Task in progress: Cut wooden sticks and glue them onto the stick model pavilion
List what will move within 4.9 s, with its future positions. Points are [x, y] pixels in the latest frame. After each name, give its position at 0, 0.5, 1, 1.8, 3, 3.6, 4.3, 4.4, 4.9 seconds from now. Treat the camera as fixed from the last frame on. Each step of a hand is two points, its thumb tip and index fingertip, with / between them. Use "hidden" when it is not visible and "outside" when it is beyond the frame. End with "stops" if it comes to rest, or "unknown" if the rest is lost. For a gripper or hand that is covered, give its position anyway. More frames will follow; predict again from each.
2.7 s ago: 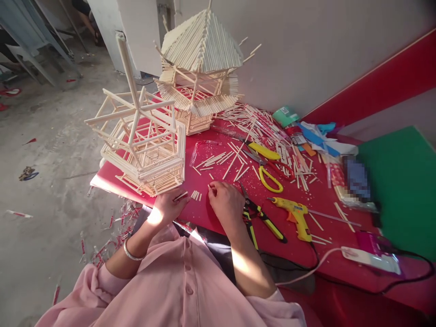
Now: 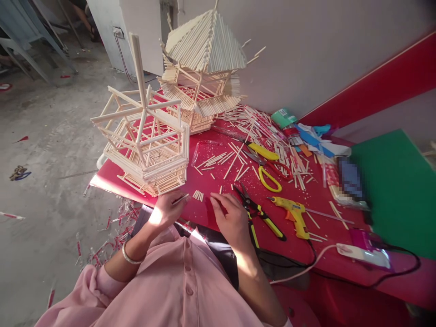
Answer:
long wooden stick: hidden [230, 181] [219, 169] [219, 169] [219, 169] [220, 167] [215, 215] [208, 210] [192, 195]
short wooden stick piece: [202, 197] [202, 197] [202, 197] [202, 196] [217, 198] [217, 198] [217, 198] hidden hidden
left hand: [189, 197]/[188, 205] [187, 196]/[191, 195] [189, 200]/[180, 212] [187, 200]/[186, 206] [188, 200]/[187, 206] [188, 201]/[188, 206] [200, 220]/[209, 218] unknown
right hand: [211, 200]/[206, 194] [220, 202]/[216, 206] [217, 193]/[212, 190] [201, 198]/[202, 192] [224, 198]/[222, 196] [222, 184]/[222, 185] [224, 213]/[221, 220] [216, 204]/[213, 204] [211, 202]/[205, 198]

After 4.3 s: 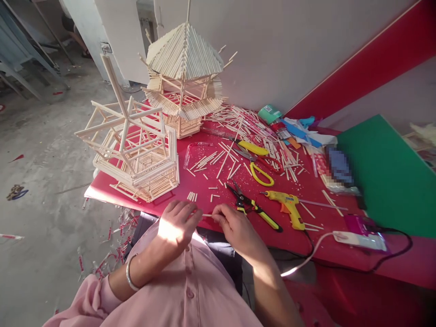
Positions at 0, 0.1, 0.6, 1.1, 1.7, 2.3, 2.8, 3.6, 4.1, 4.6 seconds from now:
long wooden stick: [206, 215] [199, 210] [185, 197] [189, 195] [190, 197] [184, 215] [194, 214] [188, 199] stops
right hand: [218, 212]/[215, 219] [210, 204]/[207, 205] [205, 203]/[200, 200] [203, 204]/[198, 201] [203, 204]/[198, 202] [204, 207]/[199, 204] [207, 200]/[202, 199] stops

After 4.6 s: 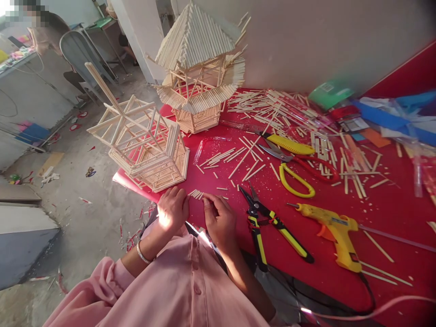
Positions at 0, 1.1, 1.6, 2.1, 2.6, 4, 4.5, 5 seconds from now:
black and yellow cutting pliers: [260, 214] [260, 214] [297, 221] [218, 211] [218, 212] [218, 228] [217, 216] [212, 217]
long wooden stick: [189, 194] [200, 199] [200, 187] [197, 187] [199, 188] [194, 197] stops
left hand: [187, 194]/[185, 202] [197, 198]/[194, 206] [196, 189]/[199, 195] [192, 190]/[193, 200] [192, 193]/[189, 206] [192, 198]/[196, 206] [190, 196]/[194, 205] [189, 196]/[190, 210]
right hand: [207, 200]/[202, 194] [246, 241]/[278, 218] [272, 261]/[254, 224] [229, 240]/[228, 198] [225, 236]/[222, 199] [226, 259]/[213, 243] [224, 241]/[228, 206] [213, 236]/[219, 204]

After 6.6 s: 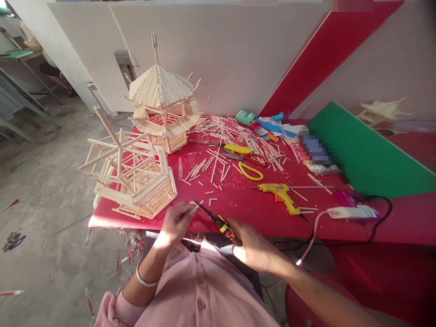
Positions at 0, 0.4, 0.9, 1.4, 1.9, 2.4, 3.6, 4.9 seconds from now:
black and yellow cutting pliers: [222, 225] [212, 229] [207, 221] [244, 203] stops
long wooden stick: [196, 206] [184, 214] [176, 213] [181, 206] [186, 205] [184, 209] [206, 194] [197, 183]
left hand: [196, 208]/[199, 218] [182, 216]/[187, 218] [178, 211]/[180, 210] [181, 206]/[183, 206] [182, 208]/[186, 205] [184, 210]/[187, 207] [188, 207]/[188, 206] [180, 206]/[183, 204]
right hand: [231, 246]/[217, 229] [220, 244]/[211, 234] [209, 237]/[209, 220] [243, 212]/[255, 198] [206, 207]/[195, 198] [199, 207]/[189, 200] [208, 207]/[205, 205] [202, 192]/[202, 194]

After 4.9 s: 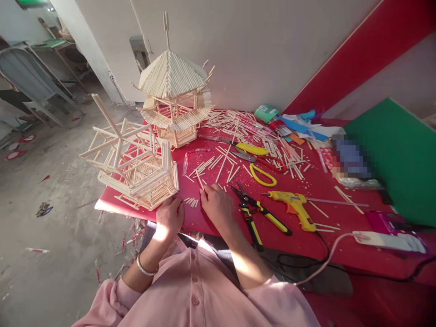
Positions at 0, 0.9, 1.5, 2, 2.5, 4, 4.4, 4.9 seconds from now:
yellow hot glue gun: [294, 204] [293, 202] [264, 184] [206, 147] [144, 136] [148, 137] stops
long wooden stick: [200, 181] [205, 191] stops
short wooden stick piece: hidden [189, 209] [102, 211] [81, 168] [99, 164] [110, 164] [112, 162] [113, 161]
left hand: [180, 202]/[183, 200] [188, 211]/[191, 206] [104, 217]/[108, 212] [80, 171]/[89, 170] [100, 164]/[102, 164] [107, 160]/[113, 163] stops
right hand: [203, 191]/[203, 193] [295, 205]/[295, 205] unknown

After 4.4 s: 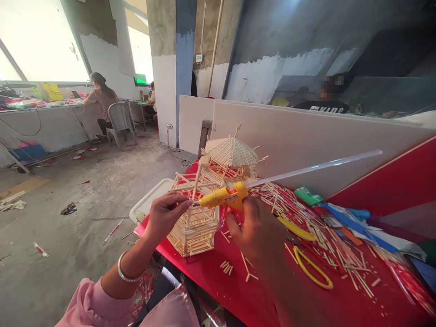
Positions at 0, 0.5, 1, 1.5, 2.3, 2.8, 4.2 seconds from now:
yellow hot glue gun: [227, 196] [229, 197] [244, 206] [316, 308] [306, 293] [310, 298] [310, 298]
right hand: [234, 207]/[237, 197] [232, 207]/[240, 198] [236, 218]/[253, 211] [320, 322]/[324, 323] [307, 293]/[304, 272] [212, 214]/[197, 194] [207, 212]/[190, 190]

